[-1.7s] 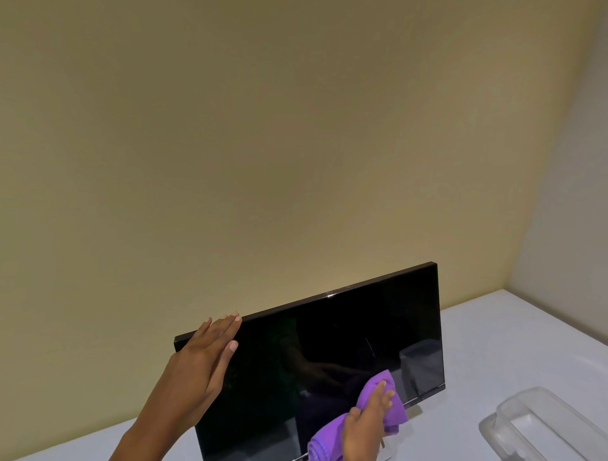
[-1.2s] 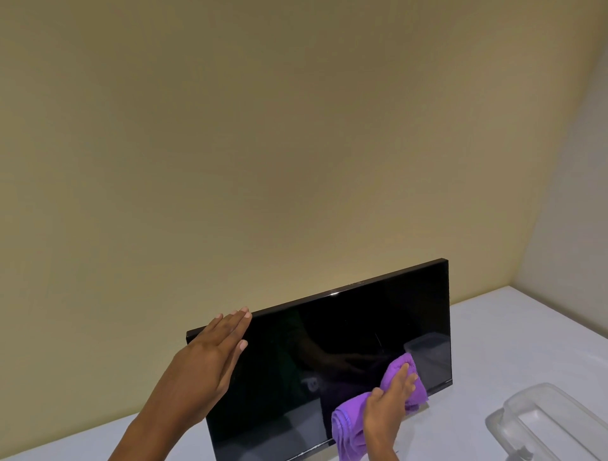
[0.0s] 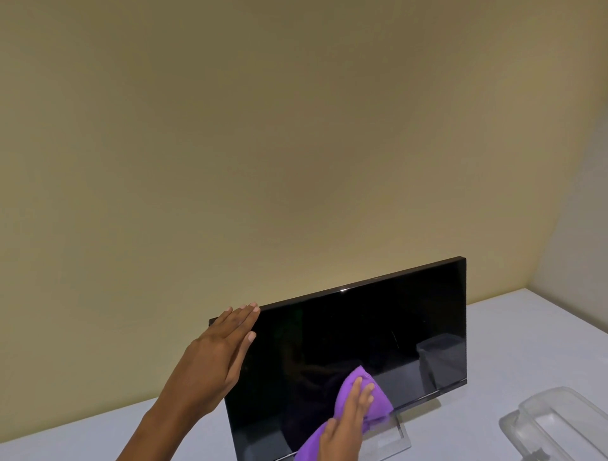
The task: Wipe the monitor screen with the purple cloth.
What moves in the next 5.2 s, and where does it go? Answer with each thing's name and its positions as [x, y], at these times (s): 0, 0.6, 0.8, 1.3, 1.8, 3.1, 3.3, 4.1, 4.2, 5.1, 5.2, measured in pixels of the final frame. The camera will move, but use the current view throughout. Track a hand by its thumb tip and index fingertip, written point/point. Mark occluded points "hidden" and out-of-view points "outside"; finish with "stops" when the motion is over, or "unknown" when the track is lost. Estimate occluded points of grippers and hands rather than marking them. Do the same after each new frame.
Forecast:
purple cloth: [348, 414] [347, 436] [328, 440] [342, 447] [347, 409] [309, 435] [304, 423] [280, 336] [280, 335] [381, 307] [401, 305]
left hand: [250, 339]/[261, 302] [244, 340]/[249, 306] [242, 338]/[249, 306] [237, 342]/[248, 310] [231, 342]/[240, 313] [204, 323]/[225, 316] [198, 321]/[224, 315] [202, 315]/[228, 312] [206, 316]/[230, 315] stops
right hand: [337, 426]/[358, 371] [343, 432]/[369, 392] [310, 452]/[353, 420] [340, 430]/[366, 398] [343, 444]/[317, 390] outside [280, 458]/[253, 450] [255, 352]/[229, 335] [257, 354]/[230, 336] [382, 319]/[351, 296] [403, 318]/[371, 290]

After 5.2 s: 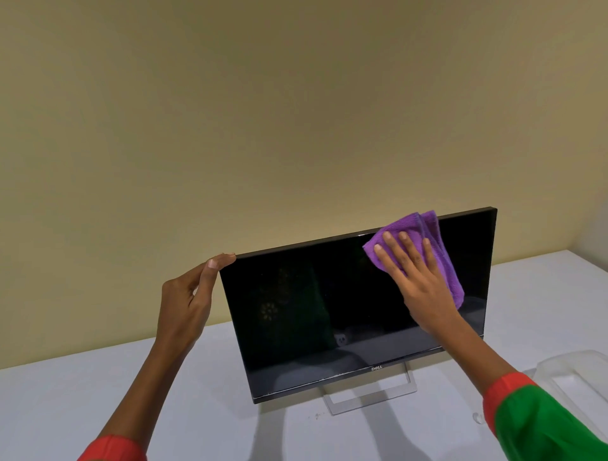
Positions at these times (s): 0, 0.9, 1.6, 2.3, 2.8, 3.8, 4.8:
purple cloth: [418, 257] [464, 268] [352, 300] [275, 313] [345, 300] [471, 304] [287, 356]
right hand: [419, 271]/[386, 240] [458, 260]/[480, 225] [343, 298]/[354, 250] [257, 326]/[234, 296] [317, 320]/[297, 309] [465, 303]/[474, 265] [271, 384]/[245, 334]

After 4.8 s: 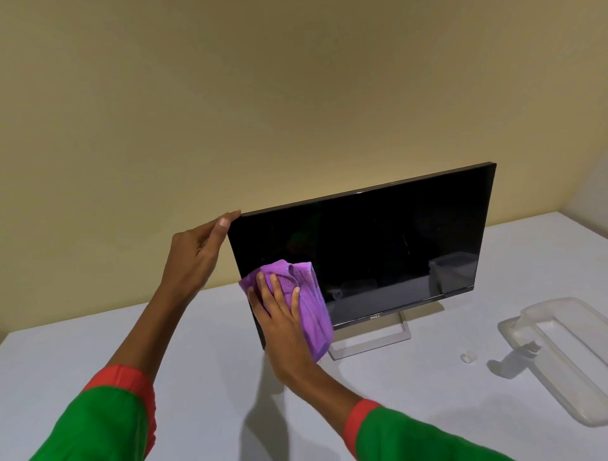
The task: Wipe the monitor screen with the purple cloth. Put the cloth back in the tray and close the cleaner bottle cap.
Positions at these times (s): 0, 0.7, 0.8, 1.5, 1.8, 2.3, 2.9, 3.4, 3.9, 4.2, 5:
purple cloth: [293, 304] [411, 269] [436, 258] [448, 282] [390, 299] [308, 329] [405, 309] [455, 312] [473, 315] [462, 299] outside
left hand: [226, 214]/[240, 207] [229, 218]/[243, 209] [228, 218]/[243, 209] [231, 218]/[243, 210] [229, 218]/[242, 210] [224, 219]/[238, 211] [232, 221]/[243, 213] [275, 219]/[269, 207] [307, 212]/[299, 200] [339, 207]/[331, 193] [591, 235]/[575, 190]
right hand: [278, 329]/[253, 284] [406, 286]/[374, 269] [437, 279]/[401, 254] [444, 271]/[462, 246] [389, 293]/[404, 258] [289, 359]/[264, 330] [400, 330]/[369, 306] [448, 337]/[427, 295] [472, 305]/[479, 282] [481, 278]/[488, 272] outside/[600, 232]

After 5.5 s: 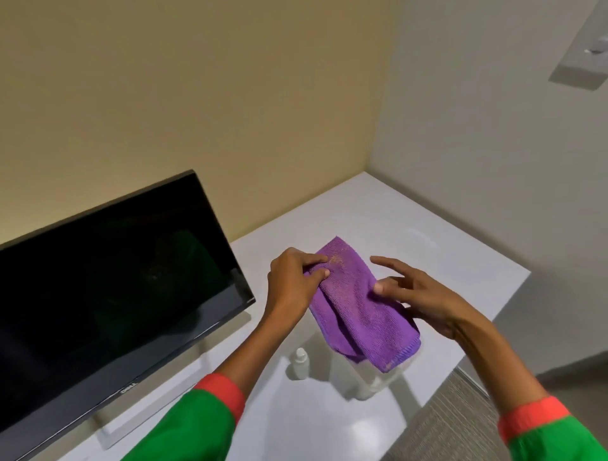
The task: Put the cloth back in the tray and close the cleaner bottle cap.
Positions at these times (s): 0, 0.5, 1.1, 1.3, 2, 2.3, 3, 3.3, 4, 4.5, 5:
purple cloth: [359, 306] [370, 314] [361, 314] [357, 315] [352, 338] stops
small white spray bottle: [300, 364] [300, 364] [300, 364] [300, 364] [302, 370] [305, 363] [311, 322] [313, 318] [342, 315] [337, 300] [323, 307]
small clear bottle cap: [266, 366] [266, 366] [266, 366] hidden hidden hidden [277, 280] [284, 277] [313, 265] [334, 272] [323, 294]
left hand: [330, 269]/[328, 255] [350, 306]/[353, 294] [358, 343]/[355, 311] [359, 343]/[356, 308] [278, 347]/[286, 327] [264, 371]/[267, 346] [274, 277]/[274, 270] [276, 276]/[276, 269] [310, 268]/[311, 259] [298, 297]/[298, 282] [237, 338]/[237, 322]
right hand: [373, 293]/[368, 264] [378, 324]/[361, 304] [397, 384]/[388, 354] [383, 348]/[378, 329] [298, 386]/[291, 347] [296, 373]/[291, 356] [291, 321]/[292, 308] [293, 314]/[299, 289] [334, 284]/[310, 303] [321, 299]/[330, 296] [318, 318]/[314, 307]

